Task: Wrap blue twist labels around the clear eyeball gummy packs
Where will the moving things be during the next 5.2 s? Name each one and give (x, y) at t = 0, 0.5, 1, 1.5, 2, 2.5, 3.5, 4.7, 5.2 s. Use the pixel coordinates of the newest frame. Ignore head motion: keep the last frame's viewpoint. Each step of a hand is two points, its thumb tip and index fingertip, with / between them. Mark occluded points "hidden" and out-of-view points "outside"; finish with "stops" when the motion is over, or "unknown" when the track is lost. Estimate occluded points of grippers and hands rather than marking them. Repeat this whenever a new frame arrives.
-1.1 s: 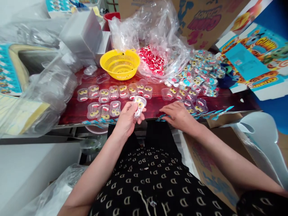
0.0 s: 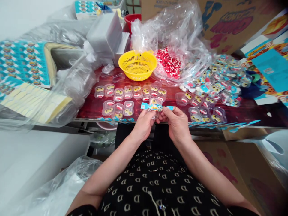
clear eyeball gummy pack: (155, 107) (155, 107) (153, 109) (154, 106) (159, 111) (161, 111) (160, 115) hidden hidden
blue twist label: (156, 107) (155, 107) (153, 107) (154, 105) (158, 109) (160, 110) (158, 116) hidden hidden
left hand: (157, 111)/(157, 112) (158, 112)/(158, 112) (153, 105)/(154, 112) (150, 102)/(156, 111) (159, 107)/(159, 116) (160, 110)/(161, 116) (160, 112)/(157, 112) (158, 105)/(157, 104) (161, 109)/(161, 108)
right hand: (163, 107)/(167, 113) (162, 108)/(166, 114) (161, 109)/(163, 116) (161, 107)/(160, 117) (162, 114)/(159, 118) (165, 116)/(162, 116) (163, 116)/(161, 113) unknown

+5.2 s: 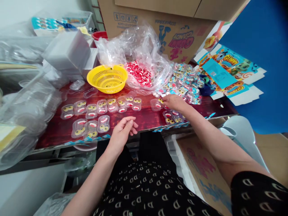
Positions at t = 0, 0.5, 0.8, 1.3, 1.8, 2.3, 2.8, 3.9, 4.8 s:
clear eyeball gummy pack: (158, 104) (147, 112) (147, 115) (148, 117) (149, 115) (143, 119) (140, 120) (133, 120) (135, 121)
blue twist label: hidden hidden hidden hidden hidden hidden hidden (168, 127) (135, 120)
left hand: (134, 121)/(135, 120) (146, 121)/(147, 114) (147, 120)/(148, 117) (148, 125)/(149, 124) (148, 123)/(148, 122) (140, 115)/(145, 117) (141, 120)/(142, 122) (135, 119)/(134, 122) (136, 123)/(137, 124)
right hand: (164, 102)/(163, 101) (151, 110)/(152, 109) (150, 108)/(147, 108) (149, 113)/(149, 111) (149, 114)/(148, 110) (143, 116)/(141, 109) (140, 119)/(137, 108) (163, 129)/(166, 131) (143, 120)/(147, 121)

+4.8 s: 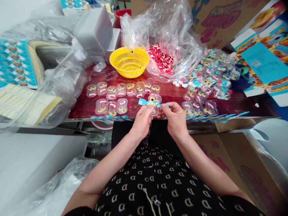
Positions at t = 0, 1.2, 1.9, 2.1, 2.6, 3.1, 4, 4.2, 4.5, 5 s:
clear eyeball gummy pack: (154, 104) (159, 105) (155, 103) (157, 104) (156, 111) (155, 110) hidden hidden hidden hidden
blue twist label: (153, 104) (156, 104) (152, 103) (152, 103) (153, 111) (153, 112) hidden hidden hidden hidden
left hand: (155, 107)/(155, 108) (159, 104)/(157, 111) (155, 107)/(157, 111) (155, 107)/(157, 105) (153, 106)/(154, 106) (151, 108)/(154, 110) (153, 103)/(154, 105) (154, 103)/(155, 105) (158, 106)/(159, 108) (160, 110)/(161, 110)
right hand: (162, 105)/(165, 107) (155, 105)/(157, 106) (157, 107)/(156, 108) (157, 108)/(157, 110) (156, 113)/(154, 111) (156, 111)/(154, 110) (210, 63)/(209, 70) (191, 98)/(192, 98) (186, 105)/(186, 99) (178, 105)/(181, 101)

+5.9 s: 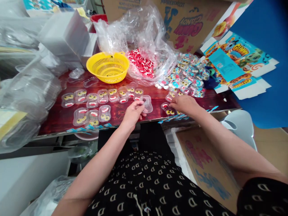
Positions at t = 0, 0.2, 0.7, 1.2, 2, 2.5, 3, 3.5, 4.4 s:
clear eyeball gummy pack: (168, 109) (167, 109) (146, 106) (140, 106) (142, 113) (145, 113) (141, 110) (139, 109) (143, 112)
clear plastic pack lid: (146, 104) (145, 105) (143, 104) (140, 105) hidden hidden hidden hidden hidden
blue twist label: hidden hidden hidden hidden hidden hidden hidden (163, 125) (139, 114)
left hand: (145, 106)/(144, 104) (144, 107)/(142, 106) (141, 107)/(140, 101) (140, 106)/(140, 103) (140, 106)/(143, 105) (144, 111)/(145, 114) (141, 109)/(139, 112) (139, 109)/(137, 112) (142, 117)/(144, 114)
right hand: (169, 104)/(171, 105) (166, 104)/(168, 105) (149, 104)/(151, 105) (143, 100)/(144, 102) (142, 107)/(145, 108) (143, 106)/(143, 102) (169, 124)/(168, 125) (165, 121)/(165, 123) (143, 115)/(148, 119)

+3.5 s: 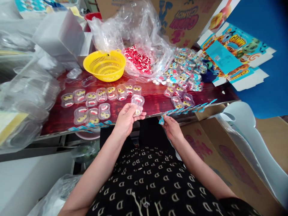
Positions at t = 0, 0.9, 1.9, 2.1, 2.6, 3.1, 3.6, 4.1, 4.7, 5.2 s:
clear eyeball gummy pack: (137, 105) (143, 108) (138, 106) (135, 103) (138, 106) (145, 119) (140, 106) (140, 111) (140, 108) (149, 102)
blue twist label: (162, 120) (135, 109) (132, 107) (130, 105) (129, 107) (133, 118) (129, 108) (129, 115) (131, 111) (145, 103)
left hand: (138, 105)/(136, 108) (141, 112)/(142, 110) (134, 106)/(136, 111) (129, 103)/(132, 108) (131, 103)/(133, 110) (140, 115)/(141, 122) (132, 106)/(135, 107) (132, 106)/(135, 107) (132, 106)/(134, 114) (140, 108)/(140, 110)
right hand: (164, 116)/(164, 118) (141, 110)/(146, 114) (139, 109)/(139, 109) (140, 108)/(142, 107) (136, 111)/(141, 114) (138, 123)/(143, 123) (137, 110)/(138, 111) (138, 115)/(140, 114) (138, 111)/(139, 111) (148, 99)/(149, 102)

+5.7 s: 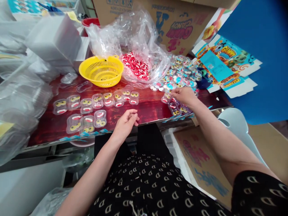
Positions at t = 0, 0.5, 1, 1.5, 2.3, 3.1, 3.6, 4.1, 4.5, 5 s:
clear eyeball gummy pack: (153, 105) (159, 101) (163, 99) stops
blue twist label: (152, 106) (158, 102) (163, 99) stops
clear eyeball gummy pack: (167, 97) (160, 102) (149, 113) (148, 115) (141, 118) (140, 118) (143, 117) (141, 118) (139, 117) (138, 117)
blue twist label: hidden hidden hidden hidden hidden (186, 123) (143, 119) (140, 118) (138, 119) (136, 118)
left hand: (137, 115)/(137, 113) (138, 115)/(138, 113) (146, 115)/(145, 112) (149, 113)/(149, 117) (144, 115)/(143, 120) (143, 117)/(142, 118) (146, 123)/(148, 123) (145, 121)/(148, 126) (141, 116)/(143, 123) (138, 115)/(141, 121)
right hand: (170, 94)/(171, 95) (159, 100)/(163, 98) (146, 109)/(149, 108) (147, 110)/(147, 103) (170, 116)/(169, 120) (178, 122)/(177, 124) (149, 119)/(150, 121) (145, 118)/(147, 121) (145, 120)/(143, 119) (145, 118)/(147, 115)

